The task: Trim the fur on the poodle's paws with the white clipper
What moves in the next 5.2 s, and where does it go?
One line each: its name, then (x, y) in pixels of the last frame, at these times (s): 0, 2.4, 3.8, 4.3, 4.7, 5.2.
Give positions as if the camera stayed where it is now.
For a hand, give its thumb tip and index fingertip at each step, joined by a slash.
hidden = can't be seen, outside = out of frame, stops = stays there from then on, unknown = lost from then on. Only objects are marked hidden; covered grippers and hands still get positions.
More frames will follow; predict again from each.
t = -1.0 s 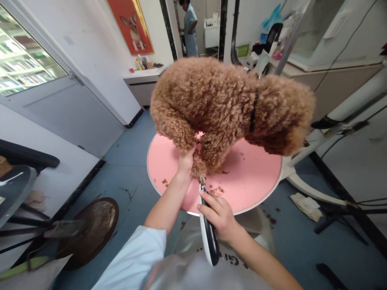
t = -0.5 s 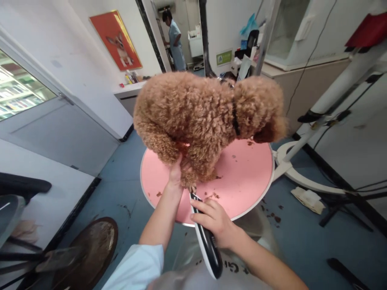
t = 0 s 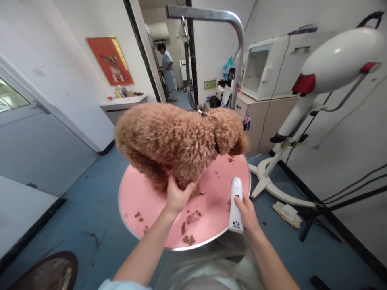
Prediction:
white nozzle bottle: hidden (187, 97) (160, 88) (175, 121) (185, 24) (183, 82)
brown poodle: (178, 141) (171, 143) (158, 148) (156, 150) (158, 144) (160, 147)
left hand: (187, 176)/(175, 165) (183, 160)/(152, 165) (164, 182)/(162, 167) (161, 178)/(162, 170) (178, 167)/(177, 158) (188, 169)/(183, 160)
right hand: (231, 195)/(231, 195) (202, 133)/(195, 143) (196, 141)/(185, 153) (194, 156)/(189, 158) (206, 111)/(193, 119) (190, 144)/(189, 141)

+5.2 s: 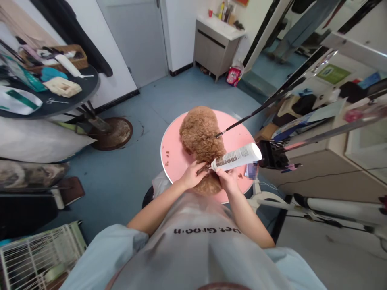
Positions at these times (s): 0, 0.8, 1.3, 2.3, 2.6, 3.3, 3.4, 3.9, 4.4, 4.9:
white nozzle bottle: (238, 158) (234, 158) (245, 163) (249, 158) (234, 159) (230, 155) (230, 155) hidden hidden hidden
metal scissor-style forceps: hidden hidden hidden hidden hidden hidden hidden (258, 179) (227, 188) (227, 186)
left hand: (206, 171)/(208, 163) (206, 169)/(209, 161) (207, 169)/(210, 160) (210, 166)/(211, 162) (207, 165)/(208, 164) (205, 163)/(206, 166) (205, 163)/(208, 164) (211, 167)/(216, 162) stops
right hand: (216, 169)/(219, 163) (212, 169)/(217, 162) (243, 166)/(237, 165) (228, 162)/(229, 157) (227, 165)/(228, 162) (276, 127)/(280, 126) (281, 125)/(282, 126) (277, 187)/(270, 195) (232, 188)/(225, 178) (231, 189)/(224, 178)

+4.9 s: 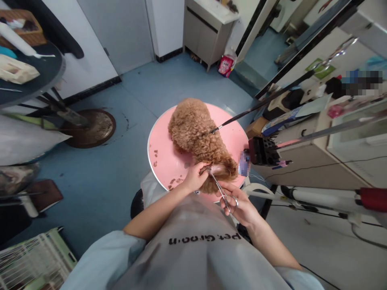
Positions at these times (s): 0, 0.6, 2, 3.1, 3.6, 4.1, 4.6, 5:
metal scissor-style forceps: (223, 194) (219, 193) (219, 187) (225, 188) (227, 192) (229, 192) (235, 195) (211, 155)
left hand: (206, 171)/(211, 165) (205, 170)/(210, 165) (210, 168)/(211, 159) (211, 169)/(213, 159) (212, 169)/(214, 159) (212, 166)/(213, 155) (213, 157)/(214, 164) (180, 151)/(179, 150)
right hand: (227, 198)/(219, 184) (223, 197)/(217, 182) (225, 192)/(220, 177) (237, 190)/(223, 178) (234, 199)/(227, 181) (238, 205)/(229, 181) (231, 205)/(230, 175) (205, 164)/(219, 145)

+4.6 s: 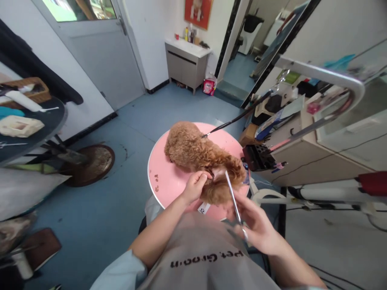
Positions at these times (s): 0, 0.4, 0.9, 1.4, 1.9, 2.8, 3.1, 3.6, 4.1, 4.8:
metal scissor-style forceps: (235, 205) (207, 171) (205, 178) (202, 176) (203, 178) (206, 177) (205, 178) (205, 178) (207, 177) (210, 178)
left hand: (209, 172)/(212, 178) (179, 172)/(178, 172) (196, 180)/(197, 179) (195, 180)/(194, 181) (195, 181)/(195, 181) (194, 184)/(195, 184) (193, 184)/(194, 185) (194, 182)/(194, 187) (178, 179)/(179, 183) (191, 183)/(190, 175)
right hand: (233, 216)/(227, 187) (204, 180)/(213, 160) (202, 187)/(209, 168) (200, 187)/(208, 168) (201, 187)/(210, 170) (202, 186)/(211, 169) (201, 187)/(210, 170) (201, 188)/(210, 171) (203, 185)/(212, 168) (205, 183)/(212, 168)

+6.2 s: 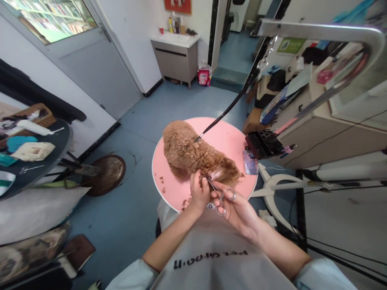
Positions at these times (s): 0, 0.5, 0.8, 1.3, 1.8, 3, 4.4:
metal scissor-style forceps: (218, 193) (223, 200) (225, 202) (224, 201) (224, 202) (229, 201) (248, 193)
brown poodle: (194, 153) (194, 154) (194, 154) (195, 154) (196, 153) (197, 153) (198, 164)
left hand: (202, 178)/(201, 170) (202, 180)/(202, 172) (204, 181)/(207, 175) (206, 181)/(210, 174) (209, 181)/(212, 172) (214, 180)/(216, 170) (181, 176)/(184, 172)
right hand: (224, 191)/(215, 183) (226, 200)/(216, 187) (228, 206)/(220, 188) (224, 208)/(218, 190) (225, 210)/(219, 191) (230, 203)/(225, 188) (248, 202)/(243, 187)

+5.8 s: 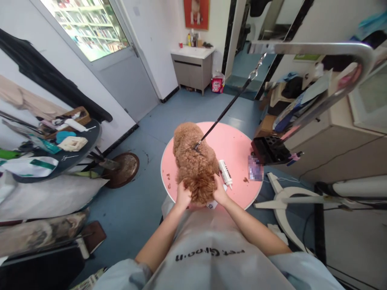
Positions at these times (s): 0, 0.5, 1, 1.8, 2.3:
left hand: (195, 183)/(195, 180) (195, 187)/(193, 184) (188, 172)/(189, 172) (195, 177)/(197, 173) (195, 185)/(194, 175)

